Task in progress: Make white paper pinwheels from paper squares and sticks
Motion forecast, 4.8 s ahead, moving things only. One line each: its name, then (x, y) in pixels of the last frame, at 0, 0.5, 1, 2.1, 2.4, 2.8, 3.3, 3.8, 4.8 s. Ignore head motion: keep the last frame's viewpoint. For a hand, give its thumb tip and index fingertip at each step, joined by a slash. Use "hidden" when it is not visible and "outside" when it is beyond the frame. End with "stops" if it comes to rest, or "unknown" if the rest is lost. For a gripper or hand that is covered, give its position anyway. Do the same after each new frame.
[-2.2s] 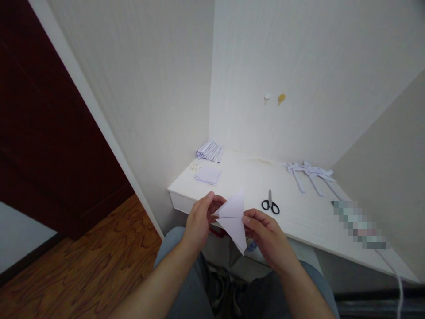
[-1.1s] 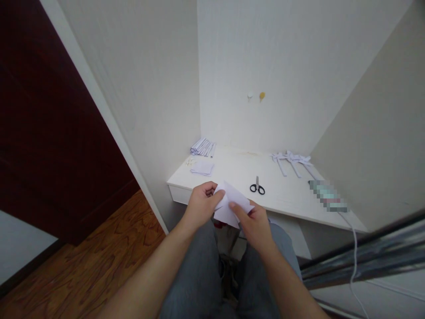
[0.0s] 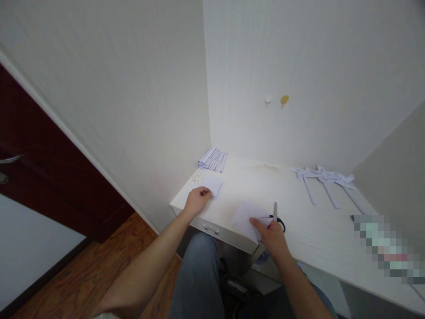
white pinwheel paper with diagonal cuts: (251, 219) (231, 208) (212, 199) (195, 197) (192, 188) (222, 185) (239, 209) (242, 228) (258, 226)
short thin wooden pin: hidden hidden hidden hidden (211, 169) hidden hidden hidden (292, 197)
left hand: (214, 192)/(212, 191) (219, 194)/(218, 199) (209, 196)/(207, 201) (192, 194)/(191, 197) (190, 186)/(189, 190) (217, 182)/(217, 183) (231, 197)/(219, 161) (249, 208)/(248, 209) (253, 197)/(252, 199)
right hand: (250, 218)/(249, 223) (233, 204)/(231, 209) (222, 183)/(222, 185) unknown

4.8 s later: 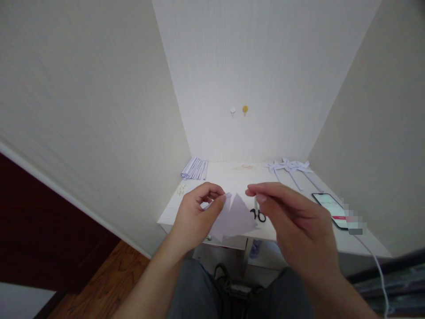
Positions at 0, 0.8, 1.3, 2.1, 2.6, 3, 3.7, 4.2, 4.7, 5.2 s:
white pinwheel paper with diagonal cuts: (233, 218) (230, 234) (228, 239) (225, 243) (226, 247) (227, 239) (226, 230) (228, 231) (228, 234) (228, 228)
short thin wooden pin: (248, 190) (234, 203) (233, 205) (230, 208) (230, 207) (229, 203) (230, 201) (231, 199) (231, 201) (232, 206)
left hand: (226, 196)/(226, 197) (231, 204)/(226, 204) (229, 206)/(225, 207) (223, 207)/(219, 202) (228, 208)/(224, 206) (227, 202)/(224, 200) (226, 201)/(225, 198) (226, 201)/(227, 198) (231, 203)/(235, 203) (228, 205)/(233, 206)
right hand: (258, 195)/(246, 191) (238, 205)/(236, 202) (236, 207)/(235, 207) (235, 210)/(233, 212) (236, 207)/(232, 208) (239, 206)/(233, 206) (238, 204)/(230, 206) (238, 204)/(232, 206) (234, 204)/(233, 205) (236, 207)/(233, 208)

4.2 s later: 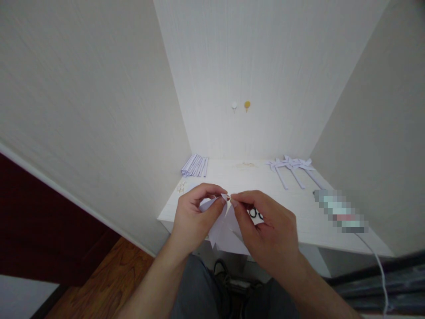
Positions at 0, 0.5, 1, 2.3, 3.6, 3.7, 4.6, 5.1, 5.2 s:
white pinwheel paper with diagonal cuts: (226, 229) (226, 232) (227, 225) (219, 211) (229, 223) (230, 224) (232, 238) (230, 241) (229, 241)
short thin wooden pin: (230, 197) (231, 199) (231, 204) (238, 209) (239, 205) (239, 205) (239, 210) (239, 213) (239, 213)
left hand: (225, 199)/(226, 195) (230, 201)/(234, 201) (227, 202)/(232, 203) (212, 186)/(210, 176) (230, 199)/(234, 204) (231, 201)/(233, 207) (230, 207)/(236, 210) (231, 209)/(235, 213) (231, 209)/(235, 215)
right hand: (237, 202)/(231, 204) (233, 201)/(232, 203) (235, 204)/(232, 205) (239, 210)/(240, 209) (241, 206)/(240, 206) (242, 206)/(241, 206) (241, 210)/(241, 211) (241, 213)/(240, 215) (241, 213)/(240, 215)

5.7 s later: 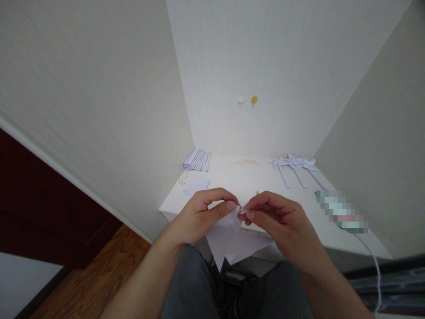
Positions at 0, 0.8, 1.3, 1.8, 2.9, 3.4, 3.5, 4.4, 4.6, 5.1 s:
white pinwheel paper with diagonal cuts: (232, 236) (233, 223) (238, 222) (237, 221) (228, 211) (232, 224) (233, 225) stops
left hand: (237, 203)/(239, 212) (229, 204)/(236, 205) (232, 209)/(239, 211) (236, 208)/(243, 207) (213, 198)/(214, 197) (229, 206)/(231, 207) (230, 208)/(234, 210) (226, 204)/(236, 206) (228, 208)/(241, 208) (229, 209)/(235, 212)
right hand: (243, 212)/(244, 214) (242, 209)/(242, 212) (245, 212)/(245, 212) (241, 212)/(247, 204) (244, 203)/(243, 200) (241, 214)/(238, 211) (240, 215)/(238, 213) (242, 216)/(239, 212) (241, 214)/(239, 211) (241, 217)/(237, 216)

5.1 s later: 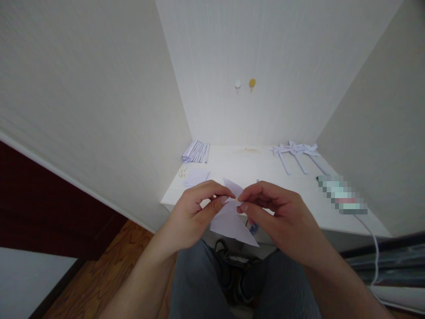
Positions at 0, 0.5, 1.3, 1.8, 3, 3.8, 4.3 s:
white pinwheel paper with diagonal cuts: (231, 215) (229, 217) (229, 217) (228, 216) (219, 207) (226, 207) (227, 199)
short thin wooden pin: (236, 202) (237, 205) (236, 205) (236, 204) (226, 204) (231, 203) (231, 200)
left hand: (228, 197)/(236, 200) (228, 201)/(235, 205) (228, 201)/(234, 205) (227, 199)/(233, 202) (216, 198)/(221, 203) (221, 198)/(226, 200) (221, 199)/(227, 198)
right hand: (241, 204)/(237, 203) (243, 203)/(237, 206) (241, 204)/(235, 207) (240, 203)/(234, 206) (232, 205)/(230, 205) (234, 204)/(233, 205) (234, 202)/(232, 203)

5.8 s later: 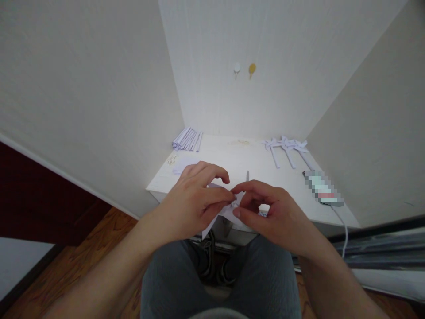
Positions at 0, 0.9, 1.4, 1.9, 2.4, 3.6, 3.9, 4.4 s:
white pinwheel paper with diagonal cuts: (226, 210) (229, 185) (226, 185) (232, 185) (234, 188) (233, 189) (233, 190) (231, 193)
short thin wooden pin: hidden hidden hidden (239, 179) (238, 180) (235, 184) stops
left hand: (226, 197)/(231, 204) (214, 174)/(221, 166) (214, 176)/(228, 173) (224, 174)/(231, 175) (224, 177)/(232, 177) (227, 185)/(232, 186) (225, 185)/(232, 187) (223, 186)/(229, 188)
right hand: (233, 210)/(229, 198) (235, 182)/(237, 186) (232, 184)/(234, 187) (243, 182)/(241, 181) (243, 183)/(241, 181) (241, 187)/(238, 188) stops

